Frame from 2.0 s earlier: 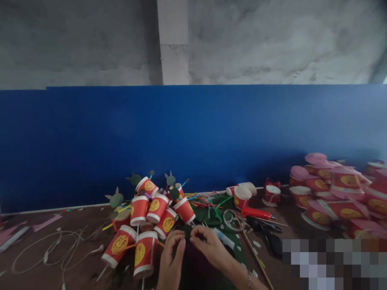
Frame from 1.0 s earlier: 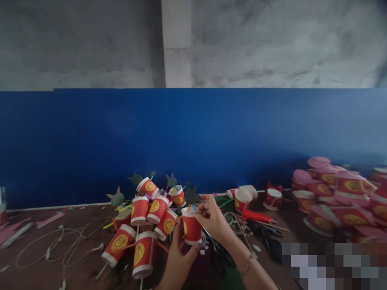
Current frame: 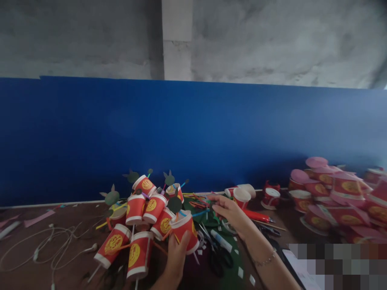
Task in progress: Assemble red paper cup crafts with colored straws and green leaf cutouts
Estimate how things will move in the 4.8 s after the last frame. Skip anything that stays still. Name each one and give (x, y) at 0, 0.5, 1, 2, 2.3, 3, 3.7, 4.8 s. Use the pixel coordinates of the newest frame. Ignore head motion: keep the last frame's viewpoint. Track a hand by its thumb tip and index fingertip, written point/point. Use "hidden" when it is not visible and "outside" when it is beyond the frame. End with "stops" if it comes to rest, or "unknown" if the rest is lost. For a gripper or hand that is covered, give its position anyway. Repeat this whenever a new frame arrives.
red paper cup craft with blue straw and green cutout: (185, 232) (195, 240) (196, 242) (196, 242) (197, 242) (199, 241) (199, 240) (193, 223)
left hand: (186, 228)/(183, 221) (207, 244)/(204, 235) (208, 247)/(203, 241) (210, 248)/(210, 241) (212, 250)/(206, 238) (210, 251)/(200, 230) (208, 249)/(197, 225) (176, 221)/(180, 213)
right hand: (212, 206)/(208, 201) (192, 239)/(183, 244) (191, 236)/(184, 239) (195, 237)/(188, 240) (194, 233)/(188, 234) (196, 230)/(190, 229) (196, 222)/(191, 218) (190, 228)/(185, 215)

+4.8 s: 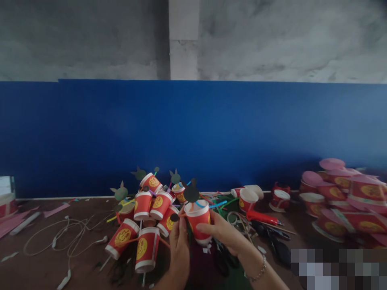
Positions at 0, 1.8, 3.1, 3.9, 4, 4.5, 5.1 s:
red paper cup craft with blue straw and green cutout: (199, 222) (202, 228) (205, 240) (208, 245) (207, 248) (207, 245) (209, 239)
right hand: (196, 226)/(191, 213) (200, 234)/(194, 224) (203, 217)/(197, 219) (203, 215)/(201, 220) (204, 216)/(201, 219) (205, 218)/(196, 211) (204, 218)/(197, 216)

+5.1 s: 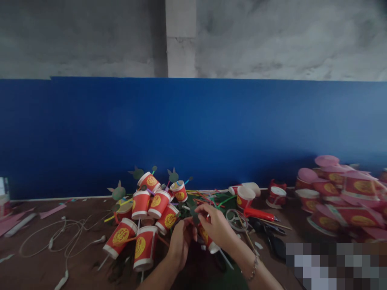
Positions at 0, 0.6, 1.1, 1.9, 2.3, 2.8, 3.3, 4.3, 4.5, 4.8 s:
red paper cup craft with blue straw and green cutout: (207, 236) (208, 243) (210, 247) (208, 249) (210, 245) (209, 245) (206, 251) (204, 244) (203, 243) (202, 240)
left hand: (190, 217)/(195, 220) (196, 218)/(193, 224) (194, 217)/(193, 225) (196, 218)/(192, 223) (197, 220)/(196, 226) (200, 222)/(196, 224) (200, 222)/(198, 224) (191, 215)/(191, 221) (190, 214)/(189, 220) (191, 213)/(188, 224)
right hand: (202, 216)/(195, 215) (199, 221)/(194, 222) (201, 221)/(195, 219) (200, 225)/(196, 222) (203, 223)/(196, 211) (201, 219)/(195, 214) (200, 218)/(199, 219) (203, 224)/(207, 232) (206, 228)/(209, 236) (203, 228)/(205, 236)

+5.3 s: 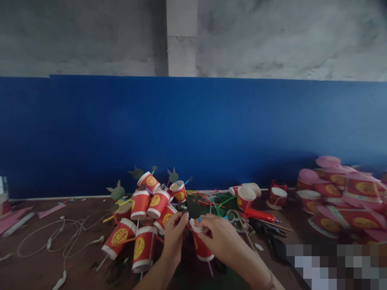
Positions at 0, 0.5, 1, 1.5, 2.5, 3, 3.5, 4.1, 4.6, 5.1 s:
red paper cup craft with blue straw and green cutout: (202, 240) (202, 240) (199, 235) (199, 232) (200, 243) (198, 245) (200, 236) (201, 230) (193, 220) (183, 213)
black-handled scissors: (220, 254) (220, 254) (220, 254) (220, 254) (220, 254) (220, 254) (220, 254) (220, 254) (220, 254) (216, 236)
left hand: (190, 213)/(189, 220) (190, 214)/(189, 220) (186, 212)/(185, 216) (184, 209)/(182, 212) (190, 213)/(191, 218) (191, 214)/(190, 220) (188, 210)/(190, 213) (194, 216)/(189, 201) (196, 216)/(186, 201) (184, 207)/(173, 195)
right hand: (203, 231)/(201, 238) (203, 231)/(201, 238) (200, 226)/(194, 226) (209, 211)/(210, 223) (204, 211)/(208, 225) (202, 214)/(209, 225) (206, 208)/(210, 218) (211, 199)/(211, 207) (216, 217)/(215, 222) (227, 251)/(216, 244)

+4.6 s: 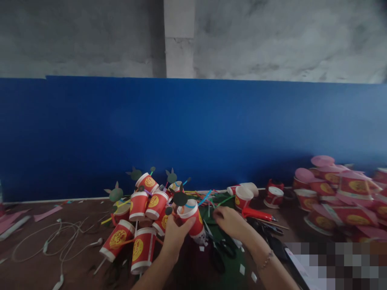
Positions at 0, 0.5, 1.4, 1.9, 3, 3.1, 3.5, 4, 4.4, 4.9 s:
red paper cup craft with blue straw and green cutout: (192, 221) (181, 214) (180, 213) (181, 215) (181, 219) (185, 220) (177, 233) (175, 239) (174, 245) (166, 252)
black-handled scissors: (218, 248) (213, 235) (217, 212) (220, 212) (209, 227) (208, 228) (213, 231) (214, 234) (215, 237) (214, 239)
left hand: (195, 216)/(185, 201) (182, 207)/(171, 196) (178, 209)/(170, 197) (181, 209)/(174, 197) (185, 208)/(176, 201) (187, 209)/(178, 203) (178, 228)/(161, 211) unknown
right hand: (215, 217)/(213, 222) (225, 250)/(214, 243) (210, 218)/(212, 219) (209, 213)/(215, 216) (216, 238)/(213, 226) (215, 237)/(211, 227) (220, 225)/(215, 218) (219, 230)/(220, 225) (217, 227)/(219, 225) (238, 215)/(236, 217)

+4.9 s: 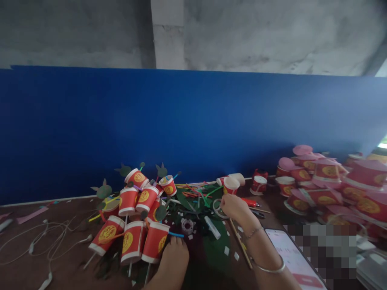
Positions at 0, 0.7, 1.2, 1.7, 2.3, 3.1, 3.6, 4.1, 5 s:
thin white tape roll: (220, 208) (199, 193) (192, 202) (193, 203) (188, 205) (217, 207) (218, 208) (219, 209) hidden
left hand: (179, 249)/(183, 246) (190, 218)/(190, 226) (188, 214)/(189, 201) (192, 212)/(192, 212) (187, 209)/(188, 211) (181, 201)/(189, 206) (177, 198)/(188, 203) (176, 196)/(192, 208) (189, 206)/(186, 213)
right hand: (225, 203)/(223, 205) (203, 196)/(201, 200) (201, 209)/(195, 209) (200, 211)/(194, 210) (195, 208)/(191, 212) (214, 199)/(211, 203) (195, 202)/(193, 206) (191, 219)/(181, 210) (193, 199)/(194, 204)

